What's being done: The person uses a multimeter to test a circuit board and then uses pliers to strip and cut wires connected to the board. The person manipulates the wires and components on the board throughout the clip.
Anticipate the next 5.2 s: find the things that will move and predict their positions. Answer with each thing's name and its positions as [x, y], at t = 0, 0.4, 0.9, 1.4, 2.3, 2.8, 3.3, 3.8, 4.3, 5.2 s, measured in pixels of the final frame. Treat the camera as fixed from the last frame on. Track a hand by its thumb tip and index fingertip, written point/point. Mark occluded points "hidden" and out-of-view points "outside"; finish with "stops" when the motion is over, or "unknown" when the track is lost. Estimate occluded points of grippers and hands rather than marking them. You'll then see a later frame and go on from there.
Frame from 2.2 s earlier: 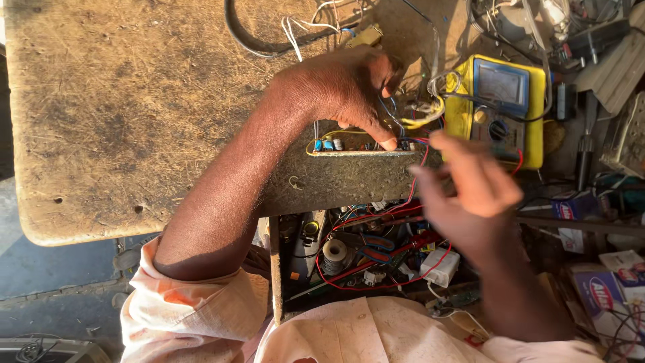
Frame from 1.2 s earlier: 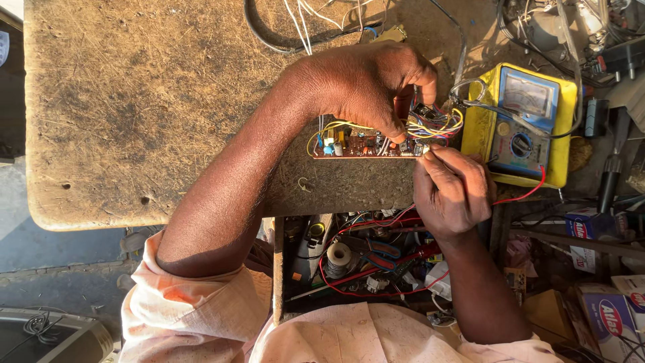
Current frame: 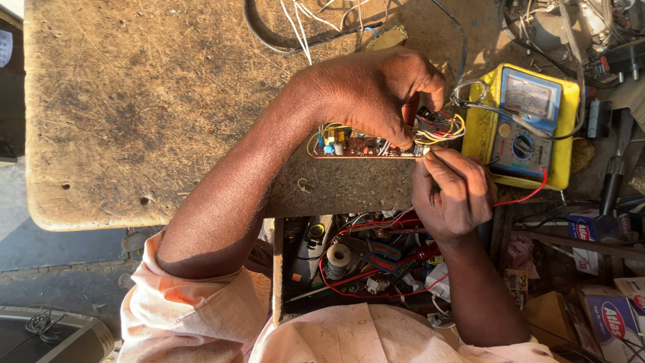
narrow brown circuit board: [369, 147] [369, 145] [366, 139] [365, 135] [360, 133] [359, 133] [359, 130] [361, 131] [353, 126] [351, 123]
left hand: [400, 144]/[433, 107] [401, 143]/[433, 103] [395, 139]/[430, 102] [405, 126]/[430, 85] [378, 135]/[410, 72] [382, 141]/[413, 71] [382, 136]/[414, 64] [372, 137]/[402, 63] [369, 126]/[397, 59] [367, 125]/[391, 59]
right hand: [425, 152]/[432, 156] [423, 146]/[429, 151] [422, 145]/[423, 147] [422, 142]/[422, 144] [416, 137]/[413, 133] [418, 132]/[413, 132] [417, 129]/[412, 127] [415, 132]/[415, 130] [407, 125]/[408, 125] [403, 116]/[397, 123]

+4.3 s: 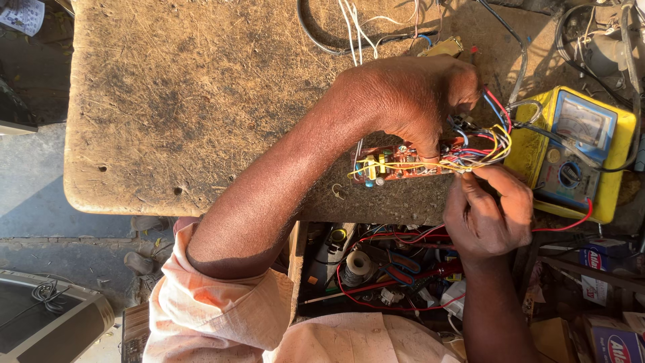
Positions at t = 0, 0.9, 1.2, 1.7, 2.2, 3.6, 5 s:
narrow brown circuit board: [407, 164] [409, 162] [407, 163] [408, 164] [409, 168] [462, 217] [443, 238]
pair of white wires: [354, 36] [354, 36] [354, 36] [354, 36] [354, 36] [364, 114] [321, 230]
left hand: [424, 166]/[459, 104] [422, 166]/[452, 103] [427, 161]/[446, 111] [425, 156]/[438, 118] [437, 126]/[432, 112] [402, 255]/[426, 245] outside/[307, 337]
right hand: [463, 171]/[468, 174] [464, 165]/[461, 175] [459, 169]/[464, 176] [457, 169]/[464, 173] [460, 177]/[470, 180] [563, 271]/[575, 268] [495, 292]/[514, 287]

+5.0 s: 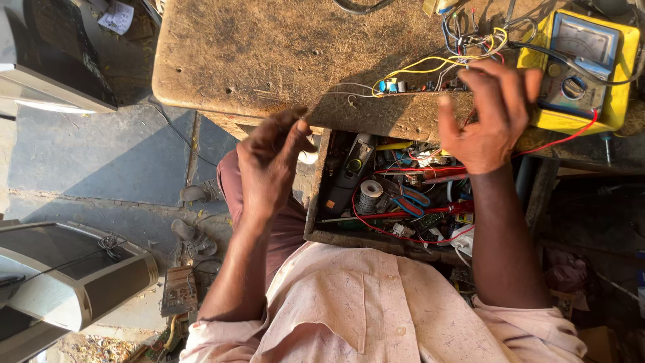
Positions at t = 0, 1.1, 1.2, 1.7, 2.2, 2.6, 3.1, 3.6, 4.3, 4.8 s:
narrow brown circuit board: [423, 89] [393, 45] stops
pair of white wires: [328, 96] [359, 111] [361, 110] [350, 102] [387, 115] [332, 69] [329, 63] [337, 72] [346, 77] [346, 89]
wire-stripping pliers with blue and orange handles: [407, 200] [407, 200] [407, 200] [407, 200] [407, 200] [404, 202] [451, 199] [426, 202] [454, 176] [463, 136]
left hand: [304, 128]/[304, 114] [349, 91]/[349, 78] [350, 91]/[351, 77] [356, 123]/[343, 75] [374, 123]/[383, 112] [377, 107]/[384, 98] [383, 103]/[387, 97] [381, 109]/[390, 95] [389, 117]/[396, 98] [394, 128]/[390, 80]
right hand: [449, 91]/[462, 79] [361, 169]/[383, 131] [359, 166]/[375, 133] [404, 128]/[400, 122] [429, 148]/[436, 144] [386, 196]/[391, 171] [449, 201]/[432, 180] [406, 200]/[410, 182] [408, 167]/[422, 152] [408, 127]/[428, 117]

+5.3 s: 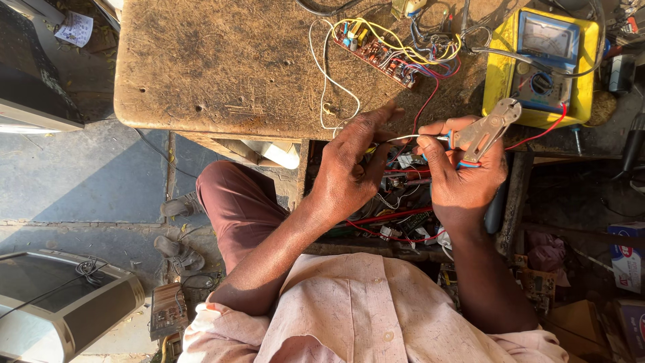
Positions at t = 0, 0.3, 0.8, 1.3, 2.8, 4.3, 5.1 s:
wire-stripping pliers with blue and orange handles: [480, 137] [470, 138] [491, 129] [498, 129] [504, 135] [421, 174] [415, 170]
left hand: [391, 150]/[396, 109] [400, 152]/[402, 120] [383, 152]/[392, 111] [381, 155]/[393, 110] [352, 157]/[357, 163] [400, 146]/[404, 138] [400, 146]/[405, 141]
right hand: [425, 136]/[444, 127] [419, 140]/[440, 127] [434, 135]/[458, 122] [439, 136]/[462, 124] [444, 138]/[468, 130] [402, 174]/[411, 163] [400, 170]/[407, 168]

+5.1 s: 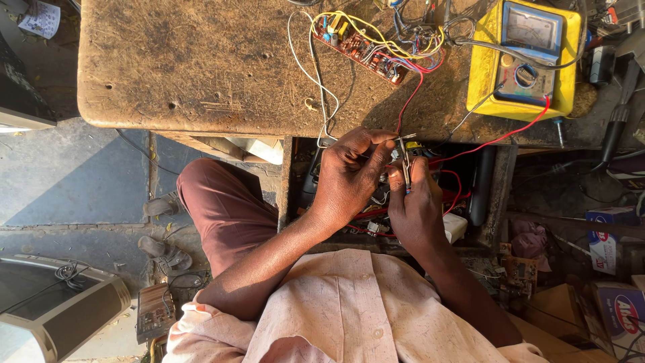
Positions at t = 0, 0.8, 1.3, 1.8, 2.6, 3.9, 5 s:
pair of white wires: [329, 115] [325, 107] [308, 115] [308, 115] [335, 102] [330, 118] [334, 108]
wire-stripping pliers with blue and orange handles: [406, 169] [400, 173] [427, 177] [421, 184] [418, 183] [439, 159] [394, 171]
left hand: [391, 147]/[396, 142] [399, 141]/[403, 134] [156, 153]/[178, 158] [295, 181]/[308, 159] [361, 154]/[371, 135] [375, 170]/[381, 158] [338, 148]/[350, 134]
right hand: [391, 170]/[398, 168] [386, 176]/[398, 172] [408, 177]/[418, 179] [419, 181]/[403, 172] [397, 194]/[399, 177] [399, 163]/[398, 157] [357, 181]/[369, 165]

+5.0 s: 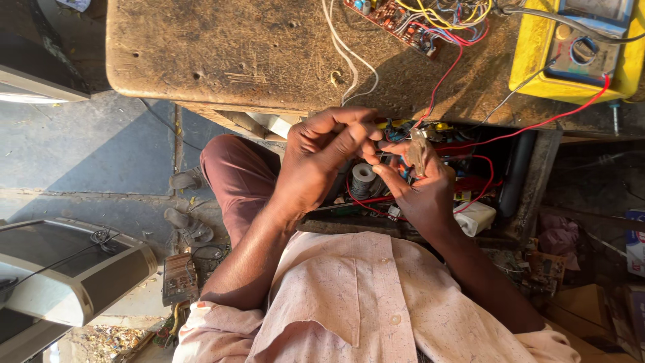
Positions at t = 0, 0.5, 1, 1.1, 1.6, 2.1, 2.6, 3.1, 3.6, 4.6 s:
pair of white wires: [358, 89] [365, 86] [354, 89] [353, 89] [357, 90] [360, 92] [362, 96] [376, 92] [378, 90] [323, 67]
wire-stripping pliers with blue and orange handles: [417, 157] [386, 166] [455, 156] [463, 152] [423, 153] [419, 158] [420, 159] [440, 158] [437, 162] [398, 180]
left hand: [359, 132]/[373, 117] [330, 116]/[356, 105] [394, 165]/[414, 138] [395, 165]/[414, 137] [398, 147]/[404, 136] [400, 150]/[405, 139] [413, 170]/[404, 147] [406, 168]/[387, 161] [394, 159]/[380, 144] [324, 146]/[302, 122]
right hand: [377, 166]/[392, 150] [355, 181]/[368, 164] [412, 154]/[422, 147] [415, 153]/[426, 145] [418, 150]/[433, 130] [415, 155]/[427, 147] [416, 164]/[426, 156] [421, 158]/[423, 155] [427, 164]/[418, 156] [396, 191]/[406, 174]

